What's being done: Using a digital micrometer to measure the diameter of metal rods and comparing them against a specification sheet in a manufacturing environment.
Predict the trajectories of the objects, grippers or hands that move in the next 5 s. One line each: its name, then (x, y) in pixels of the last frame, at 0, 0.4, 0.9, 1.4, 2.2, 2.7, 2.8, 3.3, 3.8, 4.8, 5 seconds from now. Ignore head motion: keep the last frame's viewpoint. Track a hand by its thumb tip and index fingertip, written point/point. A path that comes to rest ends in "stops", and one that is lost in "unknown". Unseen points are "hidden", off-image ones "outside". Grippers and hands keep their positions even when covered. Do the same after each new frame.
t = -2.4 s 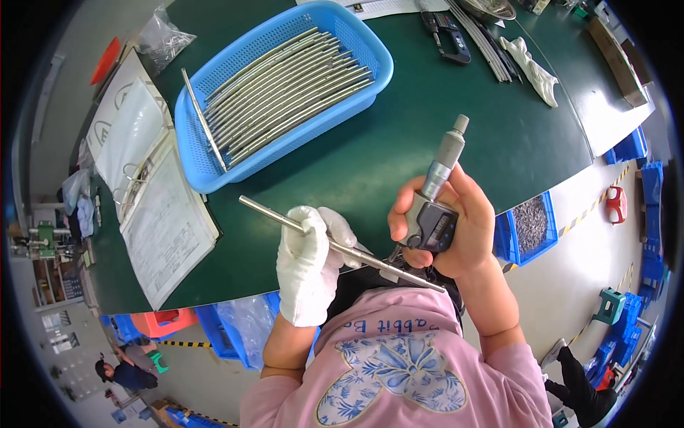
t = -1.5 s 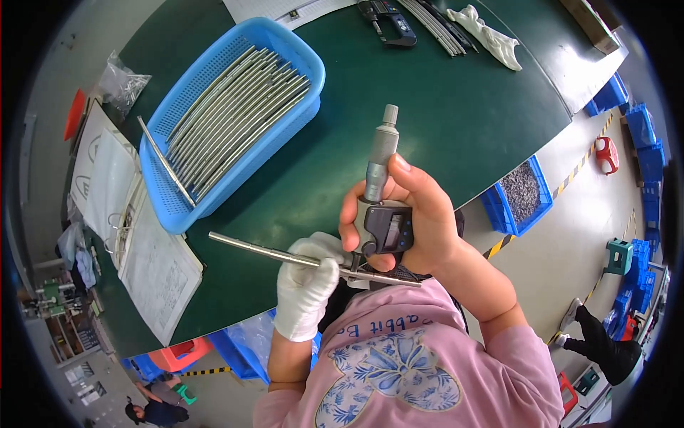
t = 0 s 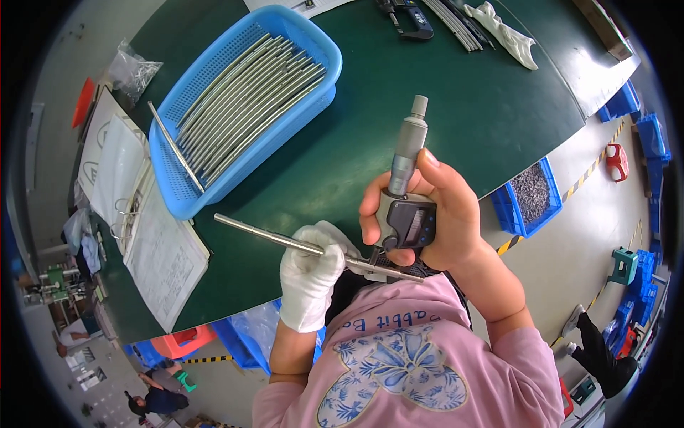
grey digital micrometer: (402, 205) (398, 206) (399, 208) (398, 209) (403, 208) (407, 210) (406, 209) (402, 211) (406, 207) (432, 181) (432, 177)
shiny metal rod: (318, 250) (321, 250) (312, 253) (315, 252) (311, 250) (307, 253) (309, 253) (304, 253) (310, 251) (179, 149) (176, 146)
left hand: (340, 249)/(333, 248) (335, 247)/(334, 246) (328, 247)/(329, 250) (322, 247)/(327, 251) (325, 251)/(322, 249) (328, 252)/(317, 252) (329, 250)/(318, 252) (318, 247)/(312, 252) (319, 247)/(314, 249) (178, 134)/(178, 137) (187, 131)/(192, 130)
right hand: (428, 143)/(371, 207) (419, 148)/(369, 213) (425, 148)/(367, 209) (420, 152)/(367, 218) (425, 151)/(373, 216) (430, 150)/(374, 218) (428, 151)/(375, 219) (423, 147)/(367, 217) (418, 147)/(373, 219) (452, 135)/(416, 169) (450, 131)/(416, 163)

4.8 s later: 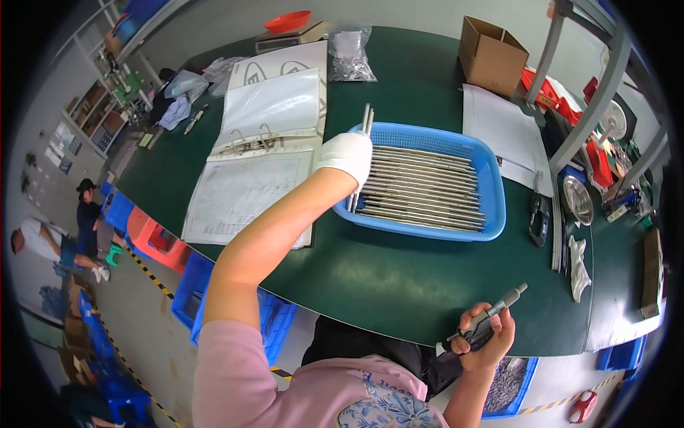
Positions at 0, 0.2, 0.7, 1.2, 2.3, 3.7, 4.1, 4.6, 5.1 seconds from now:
left hand: (361, 147)/(356, 148) (372, 154)/(372, 156) (386, 166)/(384, 164) (399, 159)/(395, 156) (461, 179)/(448, 175) (403, 264)/(409, 295) (402, 267)/(406, 298) (413, 298)/(413, 323) (417, 302)/(415, 324)
right hand: (510, 307)/(480, 311) (511, 304)/(482, 308) (508, 293)/(485, 297) (508, 297)/(486, 301) (484, 321)/(459, 318) (511, 302)/(470, 310) (511, 301)/(466, 309) (504, 299)/(453, 306) (507, 301)/(461, 308)

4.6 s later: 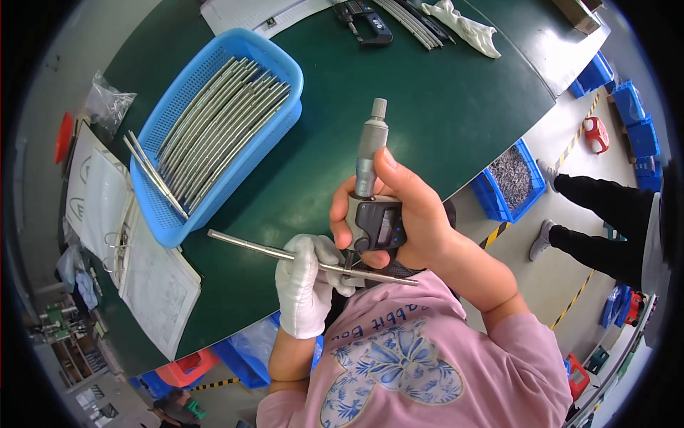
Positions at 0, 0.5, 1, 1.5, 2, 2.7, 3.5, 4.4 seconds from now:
grey digital micrometer: (371, 207) (378, 205) (375, 206) (385, 207) (383, 208) (384, 211) (386, 213) (391, 213)
shiny metal rod: (313, 262) (309, 266) (310, 266) (306, 267) (305, 269) (303, 269) stops
left hand: (294, 243)/(326, 258) (296, 248)/(325, 262) (295, 247)/(322, 262) (292, 247)/(321, 264) (291, 249)/(318, 266) (284, 248)/(314, 269) (281, 250)/(308, 268) (276, 249)/(304, 268)
right hand: (390, 143)/(335, 213) (397, 143)/(345, 208) (393, 147)/(341, 217) (402, 144)/(352, 216) (400, 144)/(348, 215) (400, 148)/(352, 223) (402, 150)/(355, 230) (407, 150)/(359, 227)

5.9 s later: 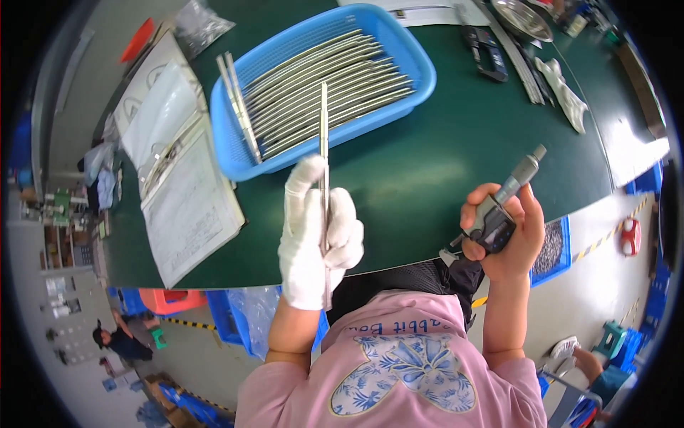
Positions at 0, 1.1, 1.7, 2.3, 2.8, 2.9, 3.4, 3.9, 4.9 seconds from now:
grey digital micrometer: (493, 214) (463, 224) (461, 227) (461, 231) (458, 229) (458, 228) (467, 231) stops
shiny metal rod: (325, 195) (372, 255) (377, 257) (371, 256) (369, 258) (369, 257) (366, 255) (364, 256) (356, 254)
left hand: (303, 200)/(333, 170) (369, 215)/(396, 263) (372, 218)/(393, 261) (363, 212)/(382, 261) (355, 214)/(378, 262) (355, 213)/(377, 261) (355, 210)/(375, 259) (348, 210)/(370, 261) (337, 210)/(361, 253)
right hand: (532, 183)/(479, 196) (497, 176)/(434, 216) (496, 182)/(426, 219) (496, 180)/(431, 221) (490, 184)/(422, 229) (492, 183)/(421, 227) (504, 186)/(434, 230) (501, 181)/(433, 228) (505, 186)/(439, 234)

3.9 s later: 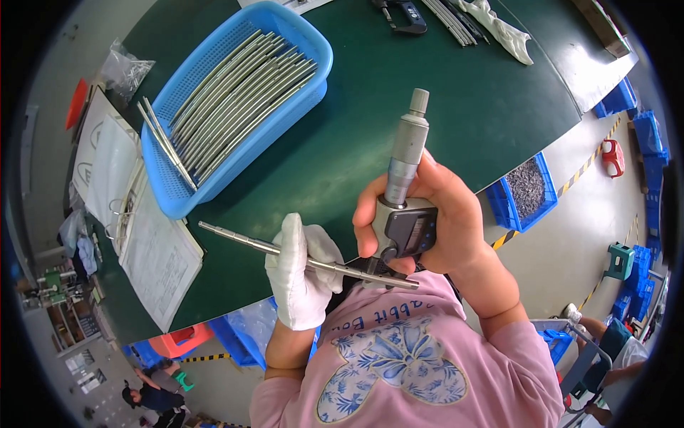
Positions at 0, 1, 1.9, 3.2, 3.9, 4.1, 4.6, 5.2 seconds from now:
grey digital micrometer: (402, 211) (405, 212) (407, 211) (433, 211) (431, 142) (420, 141) (427, 156) (420, 147)
left hand: (279, 220)/(317, 263) (269, 222)/(307, 258) (263, 219)/(300, 256) (272, 168)/(283, 176) (162, 52)/(183, 63) (137, 68)/(152, 65) (106, 144)/(89, 133) (153, 127)/(136, 110)
right hand: (429, 142)/(362, 217) (434, 147)/(371, 221) (436, 147)/(371, 221) (461, 160)/(410, 219) (455, 120)/(417, 135) (436, 121)/(409, 133) (432, 142)/(415, 144) (428, 139)/(414, 141)

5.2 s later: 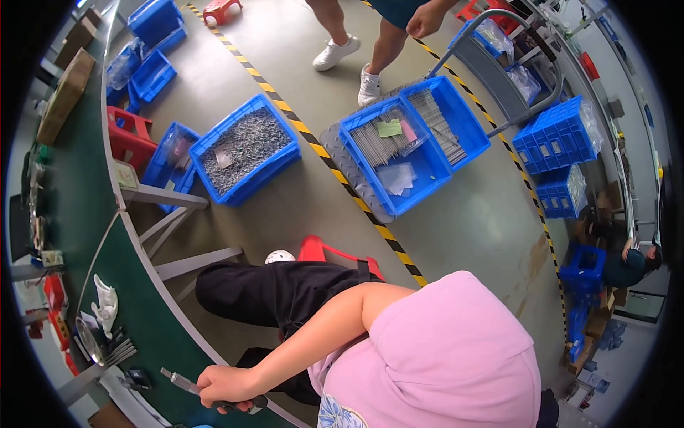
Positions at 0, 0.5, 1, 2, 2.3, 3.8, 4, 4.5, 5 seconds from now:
grey digital micrometer: (216, 399) (215, 395) (216, 396) (218, 396) (223, 378) (229, 367) (307, 231) (395, 201) (391, 198)
right hand: (208, 401)/(214, 402) (208, 400)/(214, 402) (208, 401)/(214, 403) (211, 402)/(217, 404) (221, 390)/(226, 392) (219, 367)/(218, 373) (291, 244)/(289, 236) (391, 188)/(391, 194) (383, 195)/(387, 203)

